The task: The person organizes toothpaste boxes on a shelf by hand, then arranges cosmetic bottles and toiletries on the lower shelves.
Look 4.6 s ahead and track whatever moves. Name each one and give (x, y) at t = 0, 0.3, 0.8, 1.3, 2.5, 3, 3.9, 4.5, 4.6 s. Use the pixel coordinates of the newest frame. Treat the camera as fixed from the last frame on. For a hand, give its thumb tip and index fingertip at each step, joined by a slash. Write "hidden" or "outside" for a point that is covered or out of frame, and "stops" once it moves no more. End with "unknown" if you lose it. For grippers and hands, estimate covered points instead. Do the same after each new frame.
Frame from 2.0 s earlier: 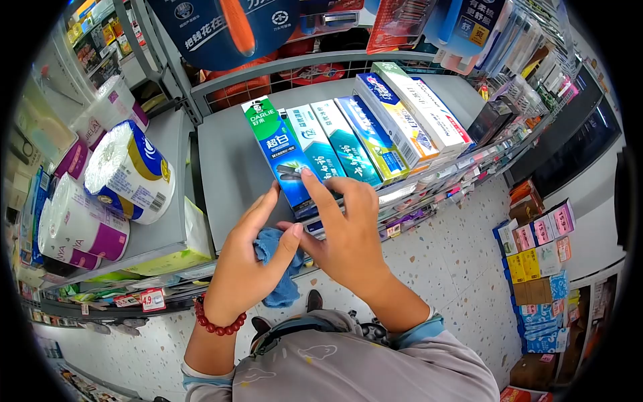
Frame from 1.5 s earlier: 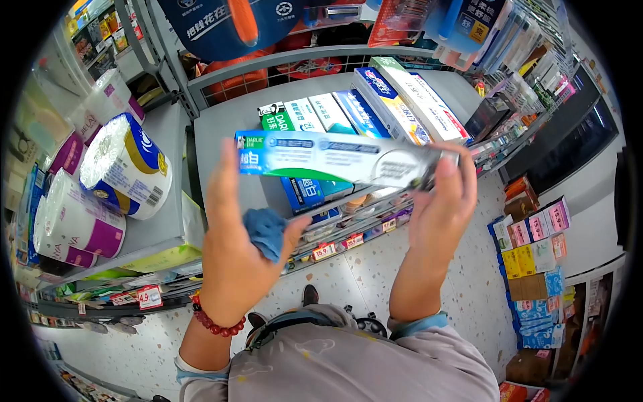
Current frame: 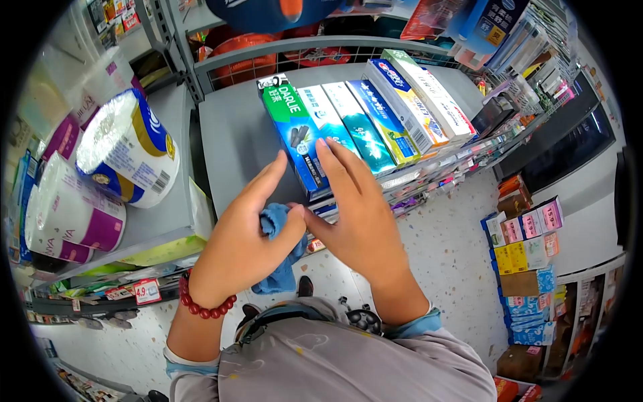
blue cleaning cloth: (277, 246) (280, 240) (280, 243) (281, 245) (55, 316) (58, 323) (282, 308) (271, 306) (258, 298)
Darlie baking soda toothpaste box: hidden hidden hidden hidden hidden hidden (315, 268) (291, 263) (272, 247)
right hand: (306, 204)/(322, 142) (327, 201)/(327, 146) stops

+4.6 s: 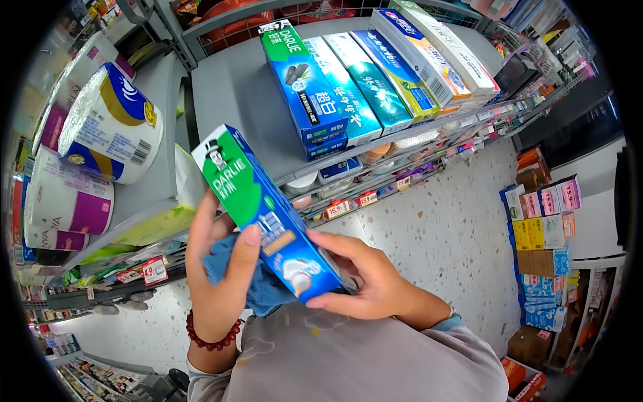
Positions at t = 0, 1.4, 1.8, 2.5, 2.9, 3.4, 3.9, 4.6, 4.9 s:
blue cleaning cloth: (251, 276) (269, 195) (275, 196) (279, 195) (301, 210) (303, 216) (293, 208) (300, 198) (299, 198)
Darlie charcoal toothpaste box: (301, 78) (303, 85) (303, 85) (303, 86) (307, 88) (310, 89) (307, 87) (305, 82) (303, 81)
Darlie baking soda toothpaste box: (266, 216) (270, 116) (272, 116) (270, 113) (270, 116) (269, 114) (269, 112) stops
left hand: (251, 230)/(230, 185) (282, 180)/(270, 127) (281, 176)/(267, 139) (284, 178)/(271, 138) (301, 188)/(287, 145) (303, 195)/(287, 159) (300, 185)/(288, 140) (295, 174)/(285, 143) (295, 173)/(284, 142)
right hand: (310, 307)/(307, 227) (334, 153)/(311, 97) (334, 154)/(311, 99) (338, 158)/(314, 100) (346, 156)/(351, 115) (350, 157)/(353, 139) (340, 158)/(324, 102) (336, 156)/(321, 100) (335, 157)/(322, 98)

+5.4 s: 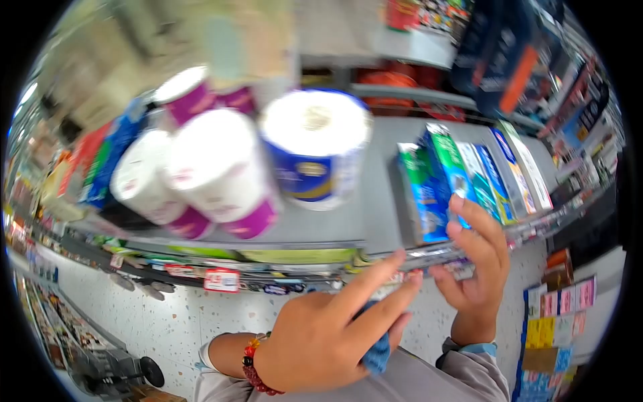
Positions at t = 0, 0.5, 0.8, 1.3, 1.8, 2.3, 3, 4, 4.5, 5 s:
blue cleaning cloth: (375, 347) (105, 308) (104, 296) (200, 359) (278, 366) (361, 356) (365, 325) (408, 305) (404, 271) (418, 248)
Darlie baking soda toothpaste box: hidden (84, 168) (72, 194) (227, 346) (429, 324) (431, 271) (450, 306) (434, 223) (436, 198) (444, 193)
left hand: (384, 314)/(402, 279) (103, 285)/(97, 262) (102, 273)/(97, 248) (192, 345)/(223, 286) (379, 332)/(400, 319) (394, 367)/(379, 286) (376, 304)/(393, 283) (432, 260)/(416, 222) (435, 234)/(401, 201) (439, 247)/(421, 185)
right hand: (423, 265)/(444, 226) (106, 219)/(83, 190) (102, 239)/(84, 215) (302, 393)/(298, 391) (452, 313)/(458, 271) (442, 265)/(468, 205) (475, 339)/(491, 293) (423, 292)/(445, 272) (466, 219)/(478, 188) (462, 226)/(461, 196)

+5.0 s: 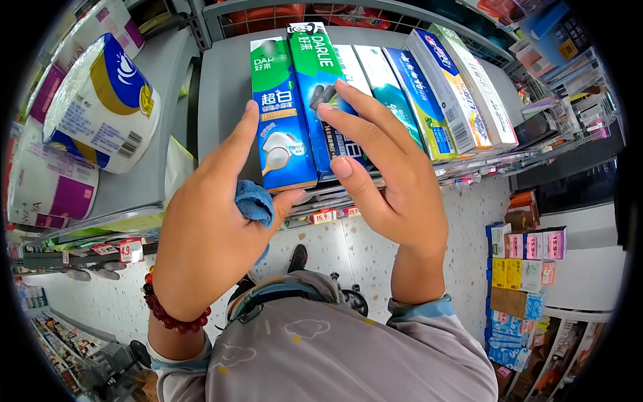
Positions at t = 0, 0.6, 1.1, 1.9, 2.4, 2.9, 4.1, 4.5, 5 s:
blue cleaning cloth: (254, 205) (263, 203) (267, 202) (83, 339) (72, 337) (65, 338) (200, 299) (206, 291) (199, 285)
red Lion children's toothpaste box: hidden hidden hidden hidden hidden (59, 304) (199, 173) (199, 168) (199, 168)
left hand: (298, 200)/(254, 107) (290, 196)/(250, 106) (291, 193)/(249, 99) (94, 335)/(73, 306) (74, 329)/(64, 311) (53, 327)/(53, 275) (214, 284)/(195, 235) (213, 268)/(185, 223) (205, 260)/(184, 221)
right hand: (333, 165)/(328, 114) (334, 162)/(326, 112) (329, 165)/(326, 111) (63, 309)/(37, 303) unknown

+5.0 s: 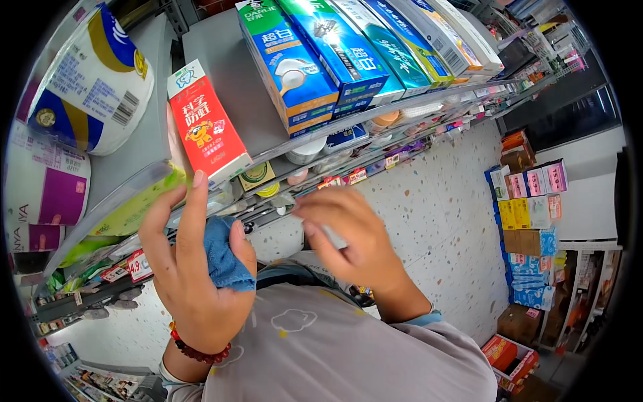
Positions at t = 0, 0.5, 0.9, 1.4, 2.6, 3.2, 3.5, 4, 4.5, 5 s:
blue cleaning cloth: (226, 256) (244, 219) (253, 208) (262, 216) (132, 367) (151, 359) (158, 338) (222, 329) (211, 295) (250, 252)
red Lion children's toothpaste box: (206, 123) (210, 117) (229, 90) (247, 90) (264, 144) stops
red Lion children's toothpaste box: hidden hidden hidden hidden hidden hidden (128, 367) (206, 85) (228, 77) (240, 81)
left hand: (227, 229)/(199, 175) (235, 186)/(231, 136) (249, 174)/(253, 122) (264, 192)/(254, 125) (123, 351)/(115, 342) (124, 335)/(117, 325) (153, 318)/(151, 310) (239, 319)/(243, 307) (230, 277)/(221, 220) (264, 209)/(237, 134)
right hand: (310, 226)/(303, 212) (275, 293)/(267, 285) (282, 291)/(273, 284) (288, 292)/(281, 283) unknown

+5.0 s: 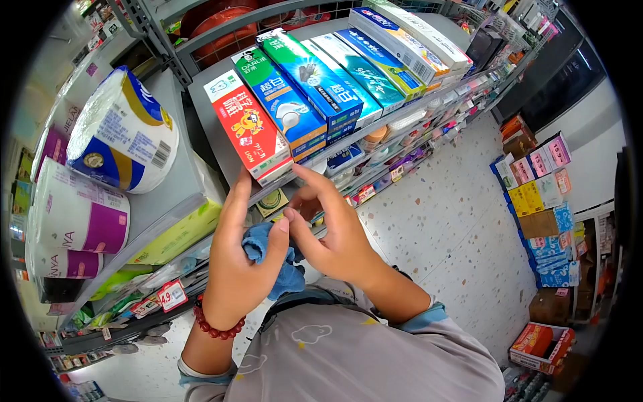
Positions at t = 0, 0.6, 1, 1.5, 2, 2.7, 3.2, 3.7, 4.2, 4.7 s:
blue cleaning cloth: (273, 261) (278, 259) (278, 264) (288, 272) (316, 329) outside outside outside outside (384, 395)
left hand: (281, 225)/(251, 168) (280, 226)/(248, 174) (276, 233)/(245, 182) (277, 225)/(254, 184) (297, 349)/(283, 317) outside/(287, 389) outside outside outside (378, 392)/(382, 383)
right hand: (288, 220)/(295, 166) (285, 222)/(295, 164) (284, 227)/(294, 165) (288, 230)/(295, 169) (307, 289)/(271, 313) (269, 394)/(267, 396) outside outside outside (415, 394)/(415, 393)

